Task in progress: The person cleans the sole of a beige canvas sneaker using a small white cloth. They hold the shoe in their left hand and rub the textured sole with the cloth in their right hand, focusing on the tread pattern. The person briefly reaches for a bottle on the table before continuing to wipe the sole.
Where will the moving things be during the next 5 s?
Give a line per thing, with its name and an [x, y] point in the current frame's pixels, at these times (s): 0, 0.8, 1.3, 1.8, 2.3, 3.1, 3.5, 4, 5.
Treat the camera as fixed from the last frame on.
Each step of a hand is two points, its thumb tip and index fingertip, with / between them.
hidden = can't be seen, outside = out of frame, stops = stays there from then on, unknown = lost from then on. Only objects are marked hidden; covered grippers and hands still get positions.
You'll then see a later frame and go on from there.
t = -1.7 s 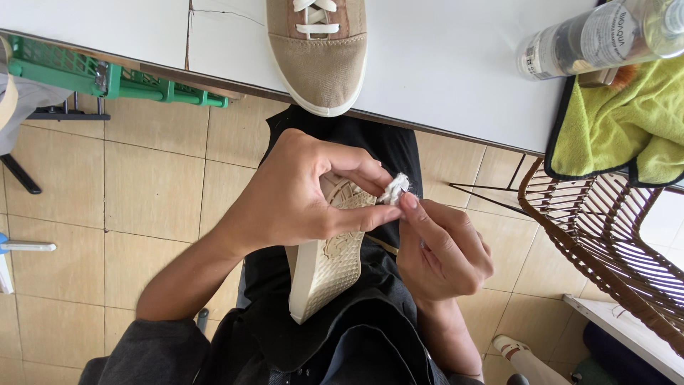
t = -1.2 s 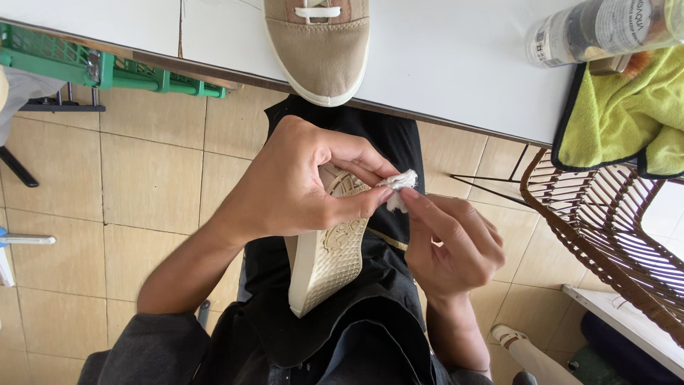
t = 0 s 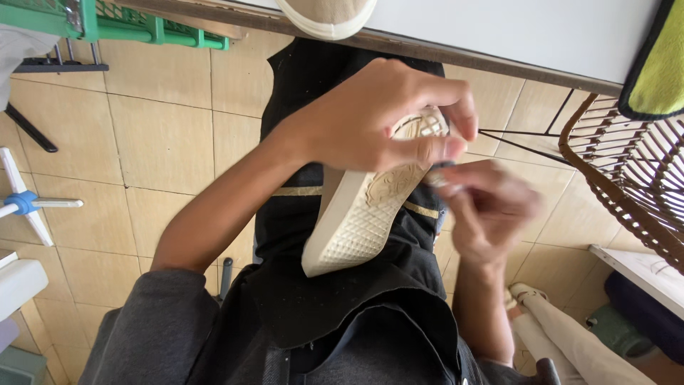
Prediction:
beige canvas sneaker with cream sole: [369, 198] [370, 208] [362, 210] [363, 208] [361, 206] [353, 215] [348, 223] [353, 210] [348, 217]
small white cloth wad: [435, 178] [396, 193] [395, 189] [383, 186] [381, 181] [388, 211] [374, 213] [364, 194] [367, 213]
left hand: [463, 151]/[464, 146] [456, 112]/[445, 157] [427, 113]/[438, 148] [438, 113]/[430, 154] [435, 108]/[424, 149] [393, 132]/[420, 157] [405, 142]/[418, 161] [396, 108]/[400, 137] [371, 124]/[397, 149]
right hand: [448, 178]/[446, 182] [424, 190]/[405, 199] [425, 191]/[406, 189] [443, 199]/[394, 189] [443, 190]/[392, 187] [417, 209]/[401, 211] [393, 215]/[387, 213] [380, 194]/[375, 193] [399, 203]/[381, 210]

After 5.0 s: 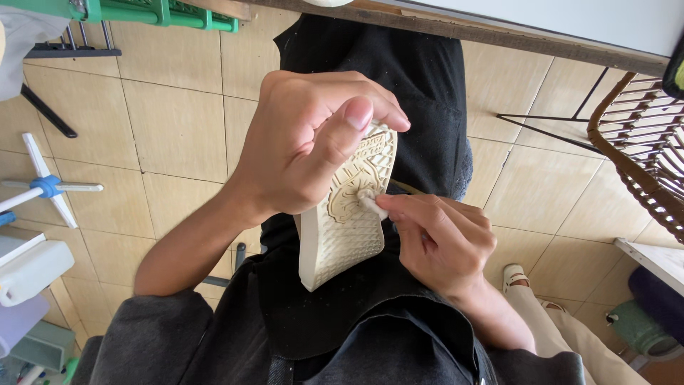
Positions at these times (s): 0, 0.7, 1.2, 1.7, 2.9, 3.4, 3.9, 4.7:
beige canvas sneaker with cream sole: [344, 209] [347, 217] [350, 207] [349, 200] [343, 199] [343, 200] [345, 205] [361, 222]
small white cloth wad: [371, 203] [354, 203] [383, 196] [354, 180] [351, 170] [352, 184] [367, 202] hidden
left hand: [366, 104]/[402, 135] [386, 106]/[377, 138] [378, 103]/[400, 133] [374, 89]/[394, 113] [338, 110]/[358, 111] [329, 119]/[361, 116] [311, 138]/[376, 144] [405, 136]/[417, 138]
right hand: [406, 194]/[386, 201] [410, 216]/[368, 195] [416, 182]/[395, 195] [416, 195]/[369, 177] [377, 176]/[363, 169] [379, 182]/[363, 184] [397, 194]/[380, 205] [418, 192]/[394, 196]

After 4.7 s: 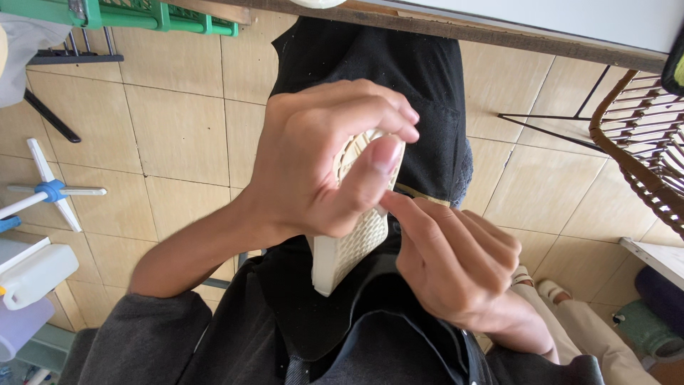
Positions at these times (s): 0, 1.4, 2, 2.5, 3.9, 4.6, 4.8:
beige canvas sneaker with cream sole: [353, 227] [369, 199] [340, 207] stops
small white cloth wad: hidden [412, 161] [407, 176] [411, 171] [421, 180] [406, 186] [422, 178]
left hand: [393, 141]/[410, 141] [504, 92]/[465, 152] [470, 143]/[435, 187] [471, 122]/[437, 181] [476, 122]/[441, 182] [475, 133]/[435, 189] [470, 131]/[439, 181]
right hand: [412, 195]/[389, 200] [449, 151]/[425, 155] [440, 192]/[418, 187] [427, 174]/[416, 168] [435, 183]/[428, 178] [427, 197]/[414, 191] [436, 183]/[430, 180]

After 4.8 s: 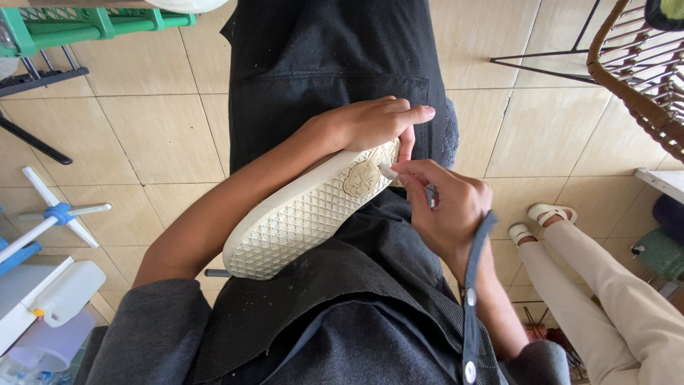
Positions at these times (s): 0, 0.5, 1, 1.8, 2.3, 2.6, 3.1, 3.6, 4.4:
beige canvas sneaker with cream sole: [310, 212] [309, 214] [305, 204] [290, 209] [289, 215] [287, 224] [316, 307] stops
small white cloth wad: [388, 171] [374, 171] [466, 134] [407, 172] [398, 173] [402, 164] [441, 169] [519, 47] hidden
thin metal pick: hidden hidden hidden hidden hidden hidden [483, 184] outside hidden
left hand: [431, 113]/[409, 169] [438, 110]/[411, 177] [418, 108]/[414, 164] [400, 113]/[409, 169] [402, 113]/[409, 171] [414, 111]/[426, 168] [442, 199]/[443, 160] [520, 75]/[527, 13] unknown
right hand: [404, 173]/[397, 172] [390, 175]/[377, 173] [477, 137]/[472, 135] [425, 172]/[420, 167] [420, 176]/[408, 170] [422, 168]/[409, 162] [462, 175]/[465, 158] [599, 4]/outside unknown

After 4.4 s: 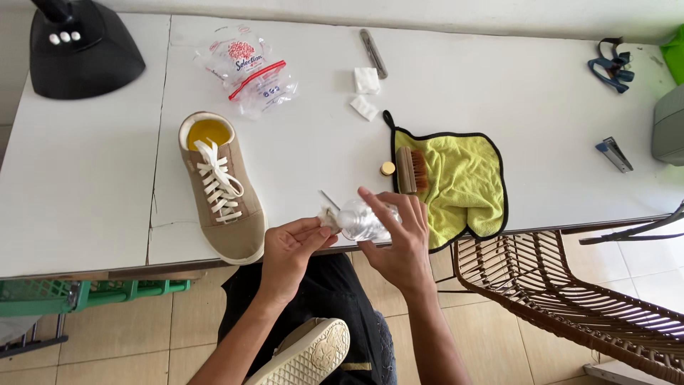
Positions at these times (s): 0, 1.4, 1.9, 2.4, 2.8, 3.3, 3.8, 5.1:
beige canvas sneaker with cream sole: [305, 355] [305, 355] [305, 355] [305, 355] [305, 355] [305, 355] [305, 355] [286, 358]
small white cloth wad: [329, 219] [327, 295] [318, 266] [330, 276] [332, 274] [332, 287] [338, 294] [338, 328]
clear plastic bottle: [366, 219] [362, 184] [362, 184] [362, 184] [362, 184] [362, 184] hidden hidden
thin metal pick: [332, 202] [332, 202] [327, 218] [352, 253] [349, 260] hidden hidden hidden
left hand: [333, 228]/[333, 222] [335, 300]/[331, 294] [324, 270]/[321, 266] [329, 279]/[331, 265] [332, 277]/[332, 270] [330, 283]/[334, 280] [336, 301]/[336, 296] [351, 286]/[365, 334]
right hand: [362, 228]/[361, 191] [355, 222]/[359, 216] [344, 227]/[343, 223] [331, 272]/[338, 263] [350, 272]/[357, 250] [353, 290]/[344, 288] [335, 300]/[339, 298] [353, 320]/[344, 328]

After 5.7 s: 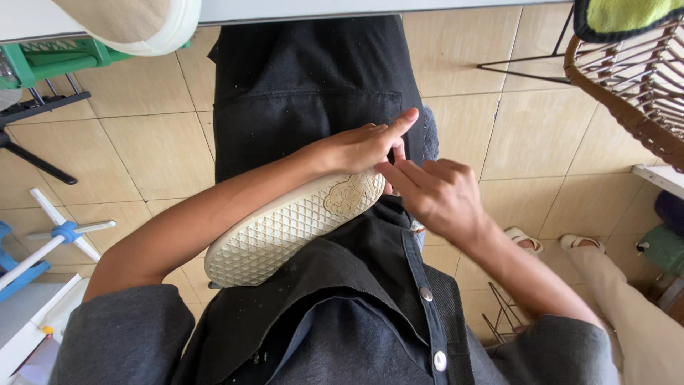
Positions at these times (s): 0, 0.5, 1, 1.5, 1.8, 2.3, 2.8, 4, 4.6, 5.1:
small white cloth wad: [394, 165] [408, 161] [381, 170] [385, 171] [385, 179] [380, 201] [380, 190] [424, 163] [425, 158] [424, 134]
left hand: [416, 107]/[403, 180] [416, 111]/[401, 180] [422, 111]/[402, 177] [423, 112]/[404, 180] [424, 118]/[399, 178] [418, 123]/[392, 179] [406, 108]/[383, 165] [423, 181]/[426, 153] [431, 160]/[427, 151] [422, 152]/[428, 133]
right hand: [397, 170]/[389, 176] [425, 169]/[413, 163] [396, 174]/[390, 172] [404, 174]/[397, 174] [396, 188]/[392, 188] [390, 205]/[387, 204] [395, 197]/[387, 193] [429, 164]/[427, 156] [424, 164]/[430, 148] [433, 155]/[429, 143]

